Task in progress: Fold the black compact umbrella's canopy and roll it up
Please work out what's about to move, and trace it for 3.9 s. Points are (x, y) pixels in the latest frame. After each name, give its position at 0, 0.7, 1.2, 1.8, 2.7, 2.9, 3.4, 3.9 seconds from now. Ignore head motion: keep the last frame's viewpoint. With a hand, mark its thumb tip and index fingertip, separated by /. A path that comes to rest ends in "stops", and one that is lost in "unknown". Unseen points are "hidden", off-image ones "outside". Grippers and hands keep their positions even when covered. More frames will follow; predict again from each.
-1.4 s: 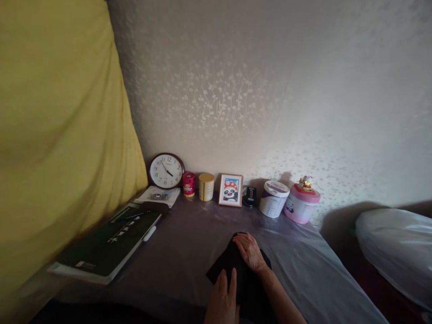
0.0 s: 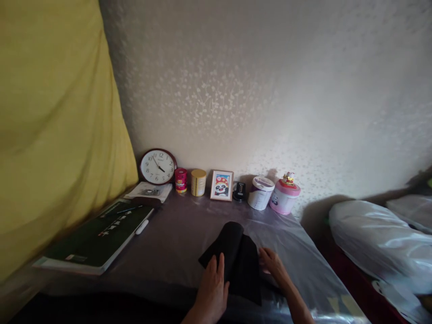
black compact umbrella: (232, 256) (231, 254) (231, 254) (227, 254) (227, 254) (227, 252) (224, 248) (227, 251)
left hand: (224, 282)/(222, 255) (220, 298)/(220, 255) (215, 302)/(220, 255) unknown
right hand: (260, 249)/(256, 254) (252, 244)/(250, 250) (247, 236)/(246, 242) (229, 228)/(231, 223) (223, 237)/(217, 235) (221, 240)/(216, 239) (228, 230)/(222, 228) (236, 233)/(231, 229)

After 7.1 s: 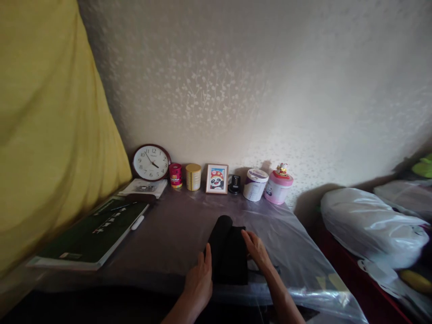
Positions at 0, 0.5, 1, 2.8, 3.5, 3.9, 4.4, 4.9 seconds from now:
left hand: (202, 280)/(209, 246) (201, 282)/(208, 247) (201, 280)/(206, 253) (210, 278)/(207, 247) (207, 285)/(208, 247) (206, 282)/(211, 246) (211, 273)/(217, 256) (205, 272)/(210, 246)
right hand: (243, 232)/(240, 237) (227, 224)/(228, 229) unknown

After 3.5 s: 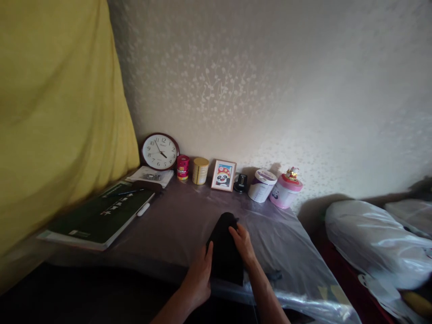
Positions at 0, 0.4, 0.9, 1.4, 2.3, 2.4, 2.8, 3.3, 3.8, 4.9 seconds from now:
black compact umbrella: (223, 248) (222, 247) (223, 244) (221, 243) (221, 242) (222, 244) (221, 245) (221, 246) (220, 246) (218, 240)
left hand: (208, 280)/(212, 243) (209, 277)/(215, 242) (214, 269)/(221, 253) (207, 267)/(214, 243) (210, 267)/(212, 243) (211, 267)/(212, 242) (203, 275)/(210, 242) (204, 276)/(211, 243) (202, 275)/(208, 245) (201, 269)/(213, 242)
right hand: (231, 227)/(229, 228) (220, 225)/(220, 221) (216, 227)/(213, 230) (216, 238)/(211, 236) (249, 220)/(245, 223) unknown

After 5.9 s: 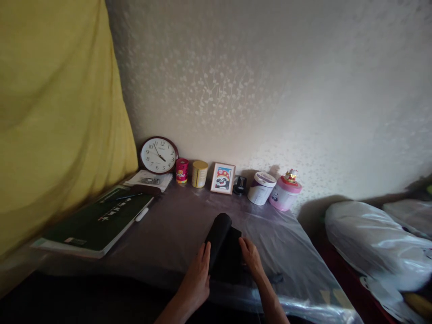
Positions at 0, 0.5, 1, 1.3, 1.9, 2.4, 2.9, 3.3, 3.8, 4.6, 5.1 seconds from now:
left hand: (202, 274)/(209, 243) (201, 271)/(206, 240) (199, 272)/(204, 241) (200, 271)/(201, 241) (198, 273)/(213, 246) (196, 268)/(205, 245) (197, 271)/(202, 246) (198, 269)/(201, 245) (199, 269)/(200, 245) (200, 268)/(199, 245) (204, 264)/(201, 247)
right hand: (241, 239)/(238, 241) (226, 230)/(225, 232) unknown

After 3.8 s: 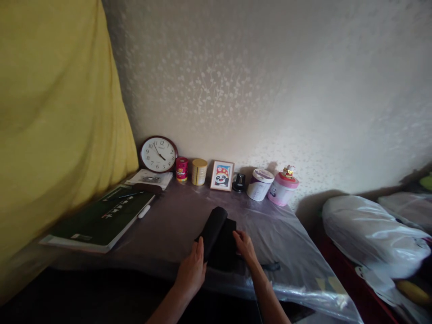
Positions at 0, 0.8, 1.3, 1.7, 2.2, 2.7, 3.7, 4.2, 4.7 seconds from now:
left hand: (201, 261)/(201, 239) (202, 260)/(200, 239) (205, 256)/(202, 240) (203, 256)/(204, 236) (201, 256)/(200, 239) (200, 254)/(198, 238) (201, 254)/(198, 238) (201, 255)/(200, 238) (207, 262)/(212, 243)
right hand: (234, 232)/(233, 233) (213, 225)/(217, 218) (208, 230)/(205, 224) (205, 229)/(200, 223) (209, 220)/(203, 222) (227, 209)/(222, 210) (219, 225)/(220, 219) (219, 222)/(219, 219) unknown

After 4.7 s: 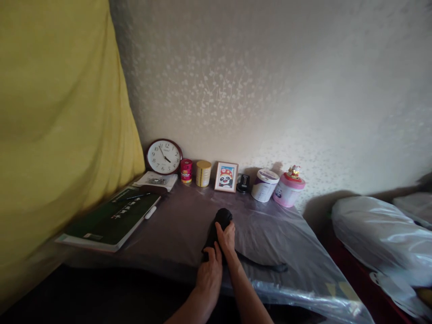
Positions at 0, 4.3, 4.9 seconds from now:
black compact umbrella: (217, 236) (226, 249) (224, 242)
left hand: (211, 263)/(217, 244) (228, 295)/(219, 257) (217, 271)/(210, 238)

